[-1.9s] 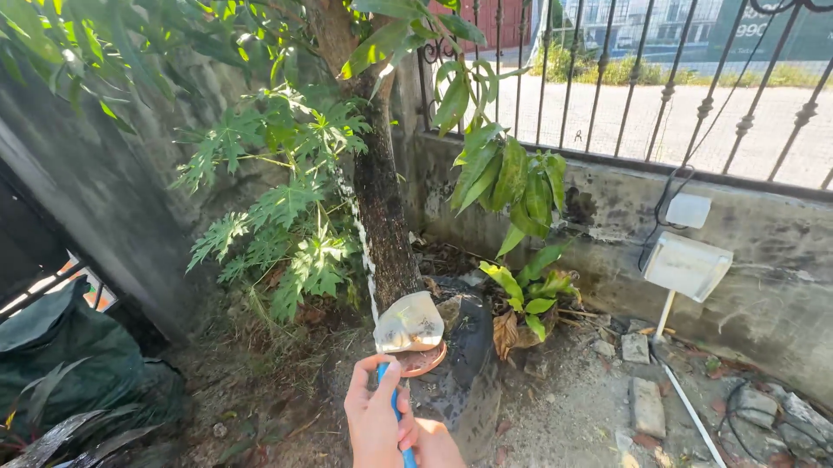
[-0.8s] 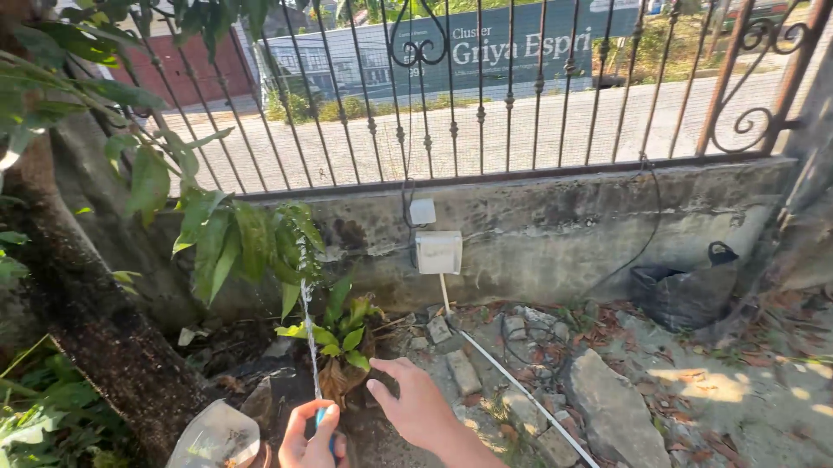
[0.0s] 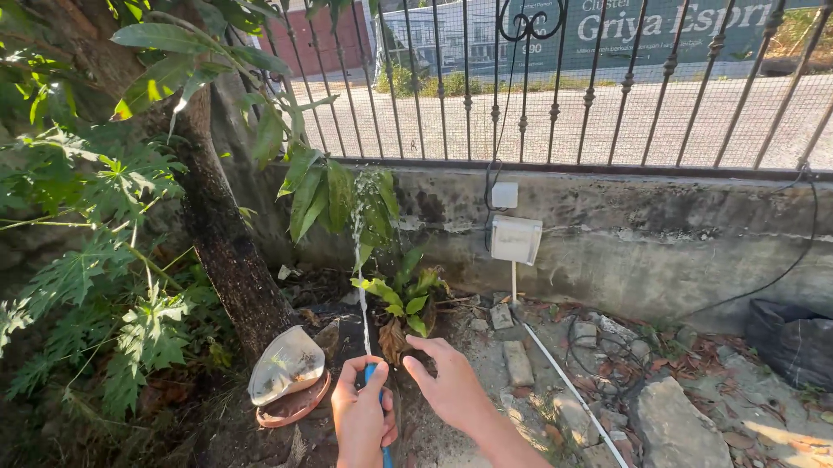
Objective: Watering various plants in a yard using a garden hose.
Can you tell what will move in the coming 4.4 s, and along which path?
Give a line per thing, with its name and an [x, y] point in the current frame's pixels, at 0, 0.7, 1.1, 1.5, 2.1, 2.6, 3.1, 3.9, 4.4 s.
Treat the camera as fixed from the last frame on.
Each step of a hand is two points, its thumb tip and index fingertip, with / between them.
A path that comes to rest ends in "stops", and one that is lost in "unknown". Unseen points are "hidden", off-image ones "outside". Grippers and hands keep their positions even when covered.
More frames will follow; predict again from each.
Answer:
blue garden hose: [377, 396] [382, 403] [370, 428] [372, 433] [392, 401] [404, 400] [415, 396] [407, 390] [408, 390]
left hand: [383, 364]/[380, 365] [385, 369]/[385, 367] [373, 394]/[373, 393] [381, 408]/[380, 410] [399, 388]/[397, 388] [393, 390]/[406, 390] [420, 390]/[419, 391] [416, 385]/[412, 385] [416, 385]/[413, 385]
right hand: [407, 360]/[409, 337] [409, 390]/[413, 361] [409, 417]/[417, 385] [410, 431]/[421, 398] [412, 393]/[419, 372] [427, 344]/[435, 330] [431, 336]/[435, 323] [440, 350]/[444, 337] [444, 349]/[447, 336]

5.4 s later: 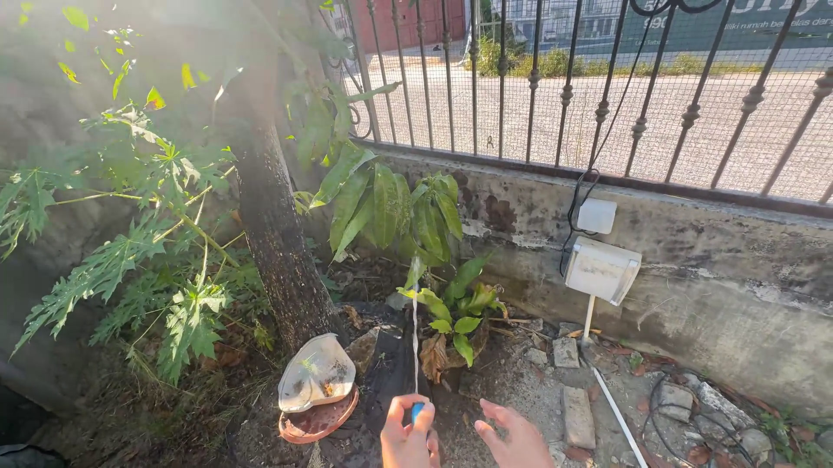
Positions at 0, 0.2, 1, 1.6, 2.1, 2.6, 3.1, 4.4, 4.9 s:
blue garden hose: [418, 416] [396, 396] [367, 352] [395, 382] [440, 427] [449, 452] [457, 457] outside outside
left hand: [430, 407]/[426, 405] [404, 370]/[401, 368] [372, 328]/[371, 328] [405, 370]/[401, 370] [452, 420]/[446, 418] [456, 442]/[452, 441] [469, 446]/[464, 448] outside outside
right hand: [480, 424]/[486, 403] [478, 426]/[485, 406] [479, 390]/[471, 386] [470, 408]/[475, 390] [479, 417]/[486, 396] [486, 425]/[492, 404] [488, 431]/[495, 409] outside outside

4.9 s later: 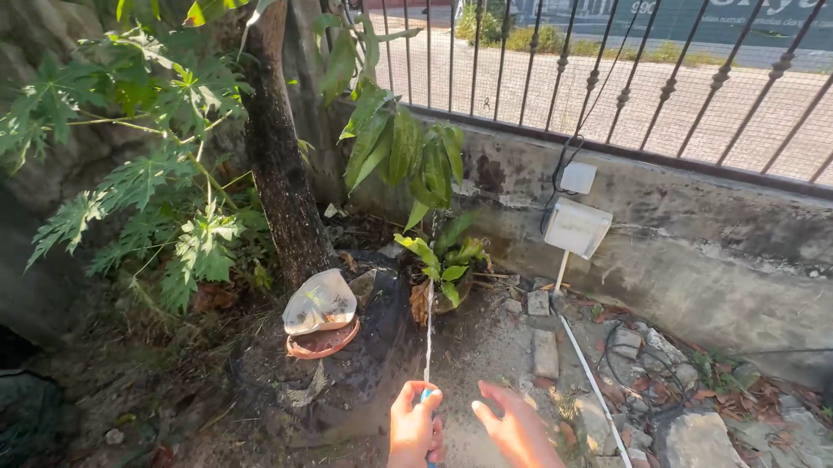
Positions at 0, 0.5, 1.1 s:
left hand: [437, 392]/[433, 394] [423, 375]/[420, 376] [423, 358]/[420, 359]
right hand: [477, 407]/[484, 385] [445, 372]/[452, 349] [435, 353]/[443, 328]

